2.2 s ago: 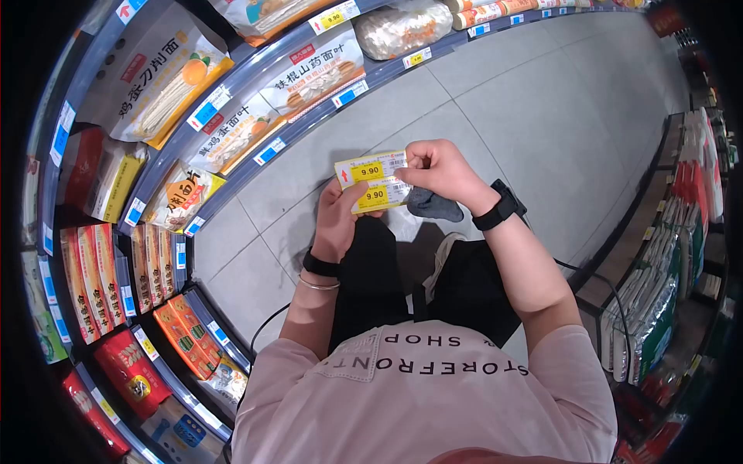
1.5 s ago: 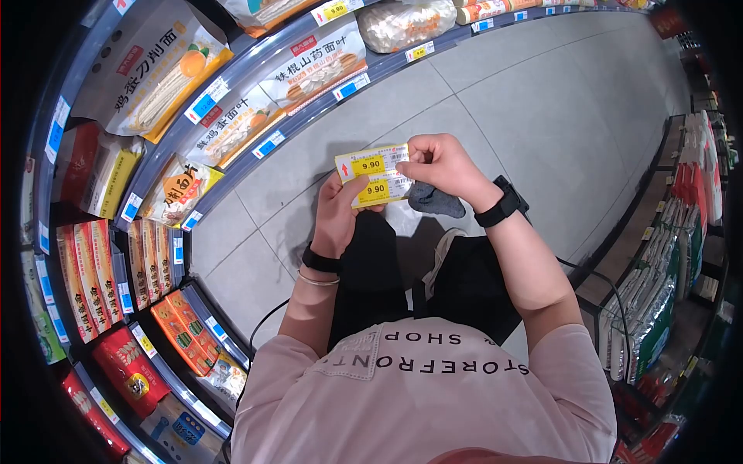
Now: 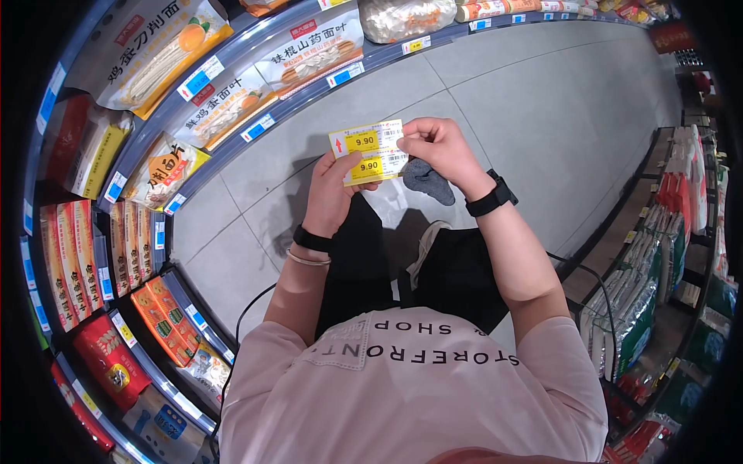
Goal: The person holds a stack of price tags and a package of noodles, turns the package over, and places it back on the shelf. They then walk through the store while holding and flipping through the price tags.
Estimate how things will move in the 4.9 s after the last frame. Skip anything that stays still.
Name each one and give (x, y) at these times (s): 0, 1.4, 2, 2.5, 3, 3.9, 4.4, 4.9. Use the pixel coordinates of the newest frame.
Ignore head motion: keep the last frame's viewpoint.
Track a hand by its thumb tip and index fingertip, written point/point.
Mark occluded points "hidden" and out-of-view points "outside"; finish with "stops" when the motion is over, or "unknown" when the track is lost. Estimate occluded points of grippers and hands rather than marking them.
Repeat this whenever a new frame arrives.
stack of yellow price tags: (369, 153) (280, 124) (274, 118) (267, 117) (267, 121) (276, 141) (280, 134) (260, 153)
white and orange yam noodle package: (311, 56) (311, 56) (328, 50) (325, 52) (366, 61) (359, 102) (352, 102) (330, 105)
gray cloth: (427, 182) (310, 132) hidden hidden hidden (308, 136) (313, 128) (290, 141)
right hand: (401, 143)/(396, 139) (358, 42)/(374, 29) (372, 35)/(379, 40) (357, 45)/(361, 43) (398, 68)/(396, 59) (360, 123)/(370, 121) (388, 98)/(387, 86) (370, 107)/(378, 104)

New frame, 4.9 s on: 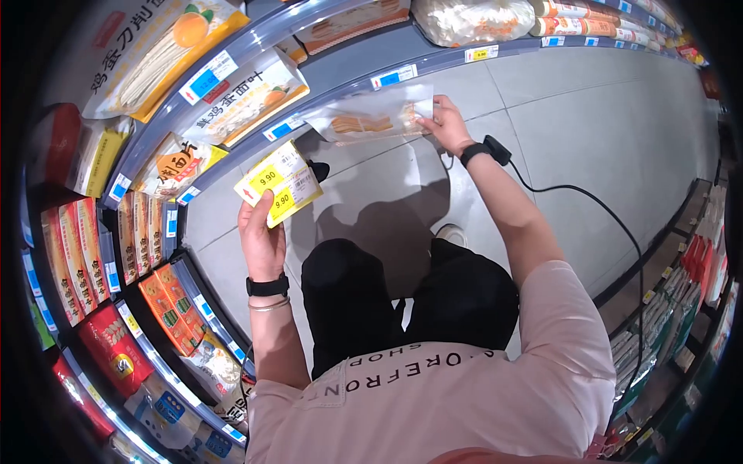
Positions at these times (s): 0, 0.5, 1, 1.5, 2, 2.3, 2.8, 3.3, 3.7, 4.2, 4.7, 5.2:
stack of yellow price tags: (280, 183) (289, 184) (285, 101) (237, 63) (252, 53) (253, 54) (258, 49) (255, 51) (247, 52) (239, 58) (232, 69) (224, 54)
white and orange yam noodle package: (371, 116) (450, 109) (467, 65) (456, 40) (474, 61) (475, 59) (476, 56) (474, 56) (469, 55) (453, 54) (415, 40) (387, 31)
left hand: (266, 194)/(266, 176) (271, 196)/(276, 179) (281, 133)/(298, 133) (235, 91)/(250, 72) (248, 82)/(263, 74) (251, 81)/(265, 73) (254, 78)/(272, 69) (250, 81)/(269, 72) (246, 83)/(262, 70) (235, 89)/(252, 81) (208, 98)/(230, 58) (195, 83)/(214, 35)
right hand: (419, 123)/(428, 120) (525, 98)/(526, 101) (637, 98)/(628, 136) (607, 136)/(605, 79) (580, 158)/(595, 85) (574, 149)/(586, 66) (573, 145)/(585, 66) (578, 151)/(588, 65) (578, 151)/(591, 72) (568, 151)/(581, 65) (552, 132)/(564, 57) (561, 114)/(556, 63)

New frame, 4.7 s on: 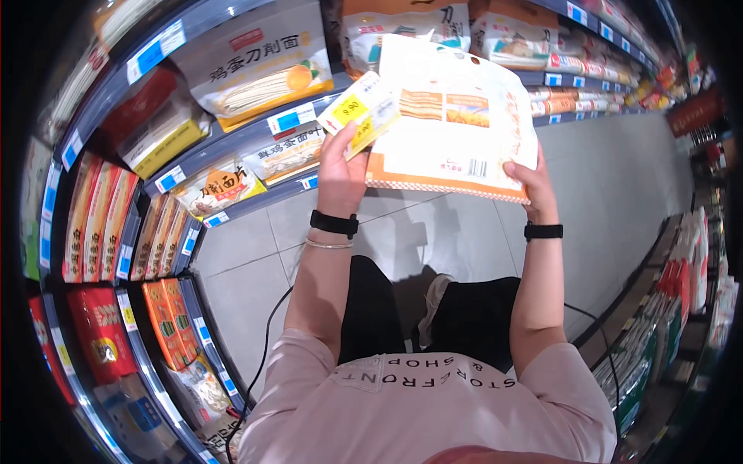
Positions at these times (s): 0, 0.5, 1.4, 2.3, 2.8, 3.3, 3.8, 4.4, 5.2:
stack of yellow price tags: (361, 114) (378, 105) hidden hidden (389, 114) (388, 114) (393, 118) stops
left hand: (348, 123)/(357, 108) (364, 111)/(368, 93) unknown

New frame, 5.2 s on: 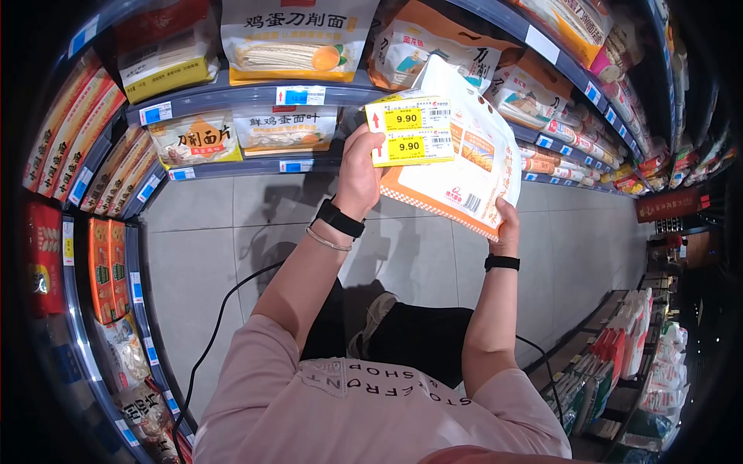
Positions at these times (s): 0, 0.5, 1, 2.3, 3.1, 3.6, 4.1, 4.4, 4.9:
stack of yellow price tags: (411, 131) (392, 141) (333, 193) (310, 205) (297, 208) (296, 209) (287, 212) (283, 218) (309, 188)
white and orange yam noodle package: (459, 152) (498, 161) (462, 192) (422, 195) (403, 207) (460, 155) (433, 144) (420, 136) (404, 130)
left hand: (379, 133)/(395, 118) (365, 144)/(378, 133) (321, 204)/(322, 196) (286, 208)/(293, 198) (277, 212)/(284, 200) (275, 214)/(282, 201) (265, 219)/(271, 204) (261, 225)/(267, 211) (282, 194)/(291, 182)
right hand: (500, 199)/(494, 184) (500, 192)/(491, 187) (468, 208)/(465, 214) (407, 201)/(417, 170) (405, 211)/(402, 209) (446, 169)/(442, 170) (431, 124)/(426, 125) (426, 121)/(423, 120) (428, 142)/(437, 143)

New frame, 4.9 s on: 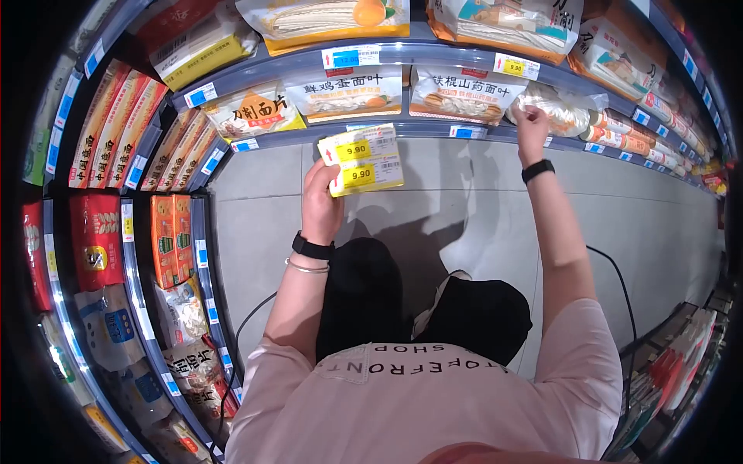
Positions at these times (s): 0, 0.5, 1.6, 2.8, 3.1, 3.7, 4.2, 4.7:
stack of yellow price tags: (362, 160) (422, 133) (482, 161) (484, 141) (479, 141) (478, 137) (485, 164) (484, 163)
gray cloth: hidden (372, 112) (430, 128) (421, 122) (414, 121) (419, 125) (424, 126) (424, 127)
left hand: (330, 169)/(342, 154) (392, 141)/(402, 130) (450, 152)/(467, 148) (446, 161)/(463, 139) (445, 156)/(460, 138) (436, 155)/(461, 133) (449, 177)/(468, 150) (458, 171)/(472, 148)
right hand: (512, 106)/(523, 108) (460, 126)/(448, 133) (517, 161)/(506, 162) (510, 175)/(511, 163) (511, 181)/(513, 169) (503, 175)/(506, 160) (517, 156)/(515, 154) (516, 153)/(516, 147)

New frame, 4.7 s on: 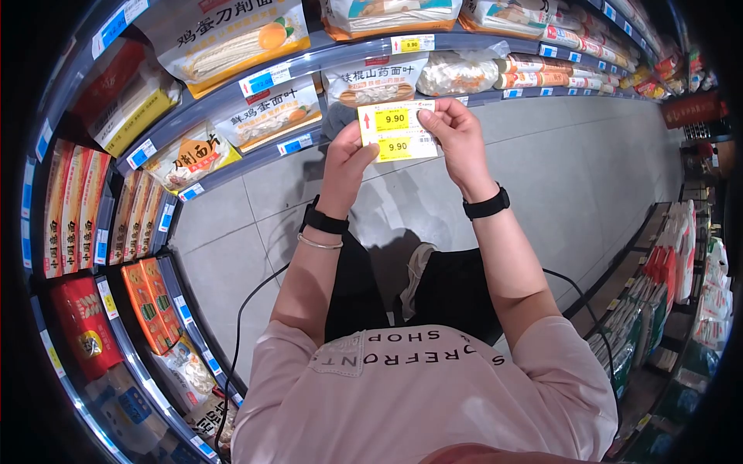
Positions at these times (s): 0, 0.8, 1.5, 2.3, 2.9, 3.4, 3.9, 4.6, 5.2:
stack of yellow price tags: (398, 131) (390, 133) (390, 134) (378, 131) (365, 129) (351, 131) (318, 147) (304, 169) (293, 167)
gray cloth: (339, 118) (330, 123) (329, 125) (317, 131) (305, 131) (289, 135) (265, 155) (255, 182) (245, 183)
left hand: (378, 145)/(384, 122) (369, 146)/(377, 129) (366, 148)/(376, 131) (353, 146)/(364, 131) (341, 147)/(352, 134) (325, 149)/(336, 131) (296, 167)/(303, 152) (286, 191)/(290, 175) (277, 190)/(282, 175)

